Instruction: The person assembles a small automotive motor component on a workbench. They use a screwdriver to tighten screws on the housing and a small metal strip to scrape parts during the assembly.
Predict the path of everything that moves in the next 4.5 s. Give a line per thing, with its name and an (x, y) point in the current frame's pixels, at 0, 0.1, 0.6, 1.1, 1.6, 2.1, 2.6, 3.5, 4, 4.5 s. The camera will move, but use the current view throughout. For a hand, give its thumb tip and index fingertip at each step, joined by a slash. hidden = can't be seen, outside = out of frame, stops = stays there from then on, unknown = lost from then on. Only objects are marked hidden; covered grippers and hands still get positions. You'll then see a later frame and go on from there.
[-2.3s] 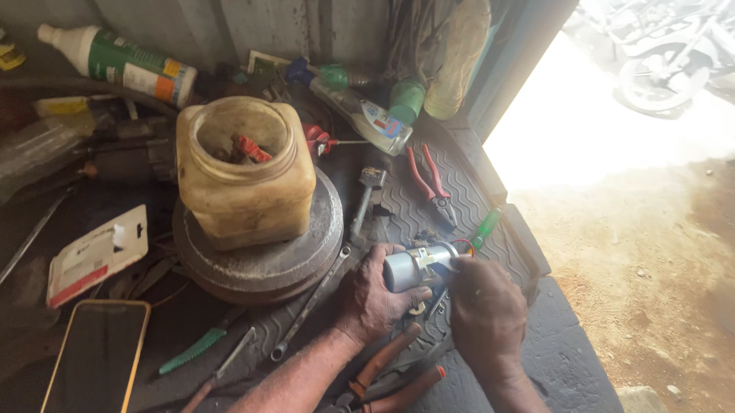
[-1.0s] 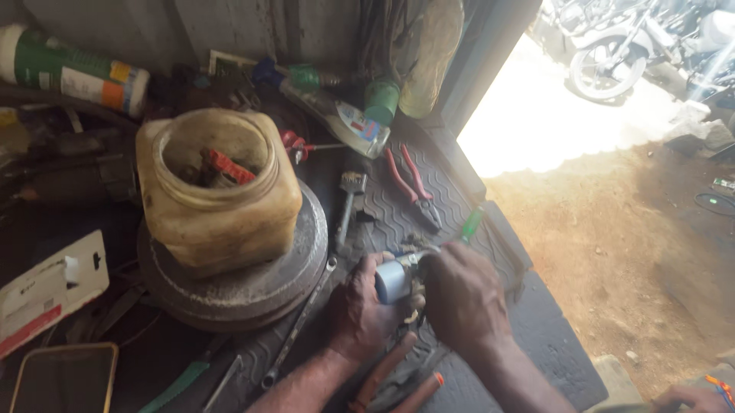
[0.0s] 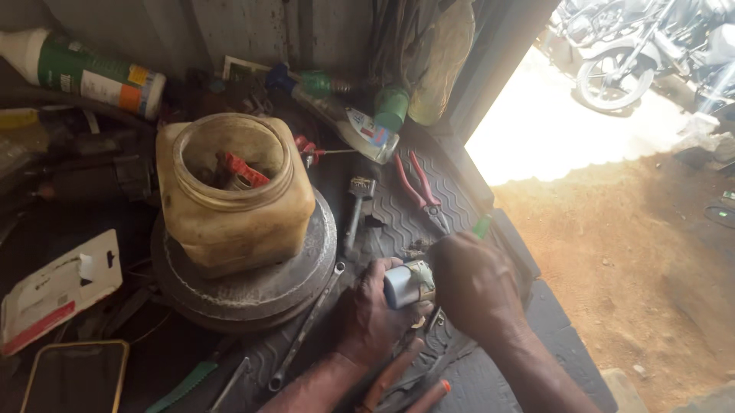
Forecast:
flat metal strip: hidden hidden (449, 253) (447, 253) (446, 253) (444, 252) (442, 251) (423, 250) (414, 254) hidden
right hand: (446, 256)/(440, 256) (445, 255)/(441, 255) (453, 279)/(449, 278) (452, 280)/(448, 277) (450, 276)/(450, 280) (445, 269)/(440, 271) (446, 271)/(441, 275) (441, 271)/(436, 271) (443, 267)/(433, 263) (443, 268)/(433, 265)

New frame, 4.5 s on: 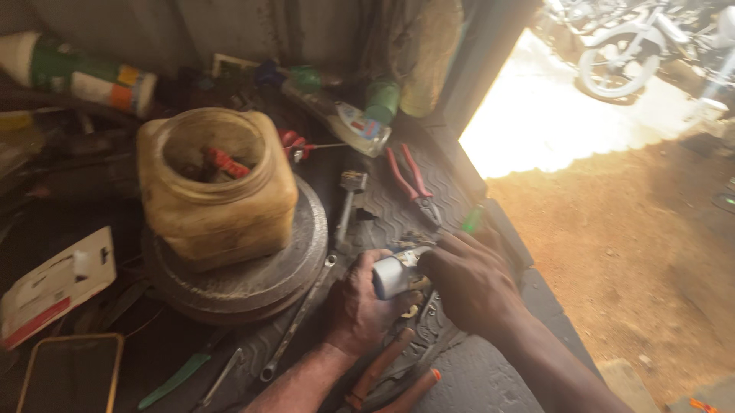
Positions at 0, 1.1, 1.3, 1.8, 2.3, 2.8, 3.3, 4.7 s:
silver cylindrical motor housing: (402, 272) (411, 266) (411, 264) (448, 283) (415, 278) (396, 290) (419, 282) (410, 275)
small metal contact bracket: hidden (494, 279) (494, 279) (510, 286) (535, 265) (424, 277) (424, 269) (411, 264)
left hand: (418, 296)/(391, 255) (419, 300)/(391, 255) (418, 300)/(389, 256) (424, 326)/(365, 285) (413, 296)/(400, 263) (424, 306)/(411, 255) (413, 289)/(412, 268) (400, 294)/(401, 273)
right hand: (429, 267)/(419, 263) (472, 356)/(463, 338) (493, 348)/(485, 330) (512, 301)/(520, 268) (505, 258)/(510, 238) (432, 292)/(422, 231) (481, 316)/(494, 286) (460, 332)/(458, 325)

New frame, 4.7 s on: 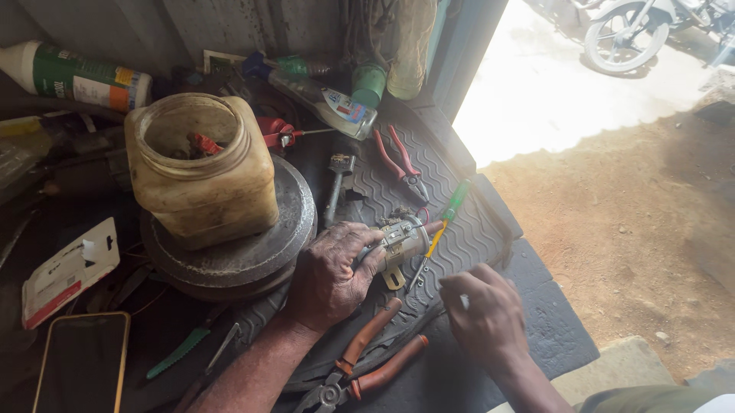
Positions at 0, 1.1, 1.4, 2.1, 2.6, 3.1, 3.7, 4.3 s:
left hand: (379, 254)/(379, 235) (434, 309)/(429, 309) (436, 292)/(436, 300) (444, 285)/(438, 283) (473, 281)/(467, 287) (470, 283)/(463, 288) (455, 295)/(456, 291) (418, 291)/(410, 253)
right hand: (446, 292)/(444, 287) (487, 284)/(484, 283) (503, 294)/(493, 275) (501, 281)/(493, 274) (484, 290)/(477, 281) (475, 290)/(469, 280) (462, 296)/(454, 283) (467, 289)/(460, 280)

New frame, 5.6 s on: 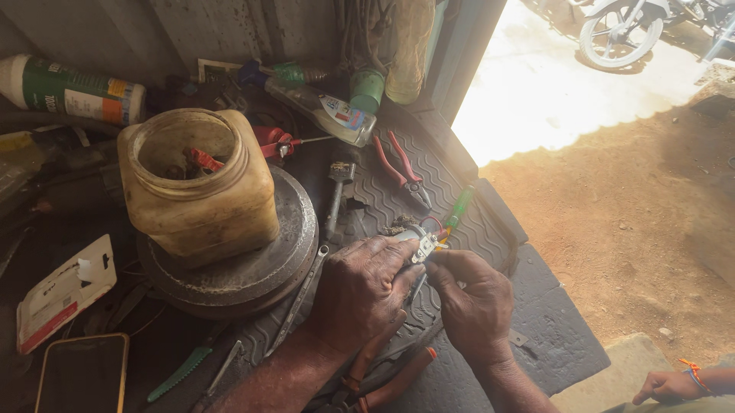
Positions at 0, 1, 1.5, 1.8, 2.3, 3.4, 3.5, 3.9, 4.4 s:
silver cylindrical motor housing: (407, 244) (408, 255) (407, 257) (407, 258) (410, 265) (412, 280) (412, 278) (412, 285) (408, 283)
green-handled screwdriver: (450, 224) (450, 224) (450, 224) (453, 232) (459, 246) (582, 224) (554, 204) (480, 189) (473, 188)
small metal contact bracket: (424, 248) (407, 240) (402, 243) (402, 245) (402, 246) (403, 253) stops
left hand: (419, 271)/(416, 243) (397, 257)/(391, 233) (389, 262)/(384, 239) (389, 266)/(384, 242) (389, 269)/(385, 244) (393, 280)/(389, 257) stops
right hand: (430, 264)/(433, 253) (426, 274)/(431, 249) (477, 215)/(507, 209) (469, 215)/(485, 210) (466, 219)/(480, 219) (523, 270)/(543, 242) (487, 260)/(510, 241) (439, 250)/(456, 217) (436, 251)/(453, 220)

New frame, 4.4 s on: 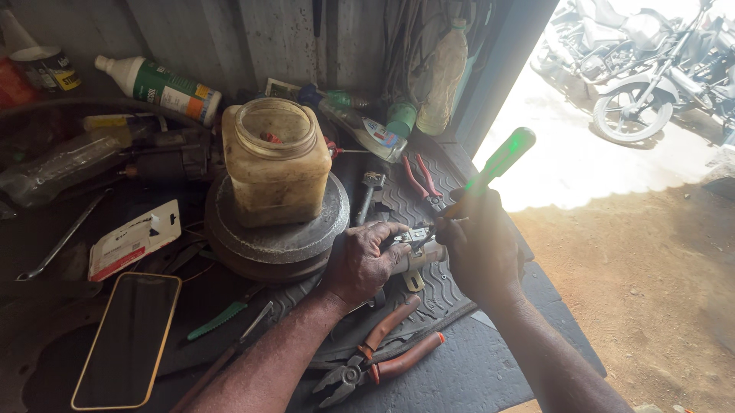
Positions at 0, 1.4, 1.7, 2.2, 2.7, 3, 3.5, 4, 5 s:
silver cylindrical motor housing: (418, 252) (419, 250) (419, 250) (415, 252) (413, 249) (403, 246) (413, 247) (421, 249) (420, 248)
green-handled screwdriver: (478, 185) (463, 188) (457, 192) (445, 192) (456, 190) (456, 196) (458, 182) (449, 185) (465, 178)
left hand: (407, 247)/(406, 229) (408, 249)/(409, 229) (407, 251)/(408, 231) (407, 252)/(404, 231) (404, 250)/(403, 229) (409, 250)/(406, 216) (434, 243)/(435, 233) (429, 241)/(431, 228) (436, 241)/(441, 231)
right hand: (444, 219)/(459, 199) (436, 224)/(458, 204) (429, 228)/(458, 210) (426, 229)/(445, 219) (421, 229)/(447, 228) (410, 230)/(444, 236) (419, 222)/(438, 212) (433, 227)/(443, 212) (426, 222)/(447, 220)

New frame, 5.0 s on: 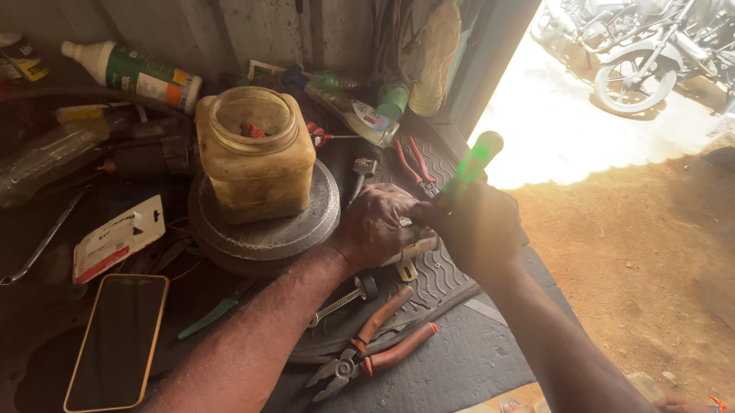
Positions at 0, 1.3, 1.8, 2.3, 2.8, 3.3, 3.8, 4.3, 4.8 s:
green-handled screwdriver: (463, 178) (444, 184) (449, 186) (461, 186) (457, 188) (456, 189) (457, 188) (471, 178) (517, 262)
large orange-handled pliers: (372, 343) (372, 343) (372, 343) (372, 343) (372, 343) (372, 343) (372, 343) (372, 343) (388, 329)
left hand: (433, 234)/(437, 224) (426, 237)/(431, 225) (407, 241)/(410, 208) (405, 242)/(404, 218) (409, 244)/(400, 219) (406, 246)/(410, 221) (406, 243)/(409, 220) (405, 242)/(407, 212) (378, 333)/(351, 267)
right hand: (422, 214)/(444, 211) (417, 218)/(439, 206) (417, 214)/(441, 197) (435, 217)/(433, 203) (433, 215)/(436, 205) (437, 216)/(434, 205) (429, 216)/(437, 207) (431, 208)/(440, 201) (507, 288)/(519, 274)

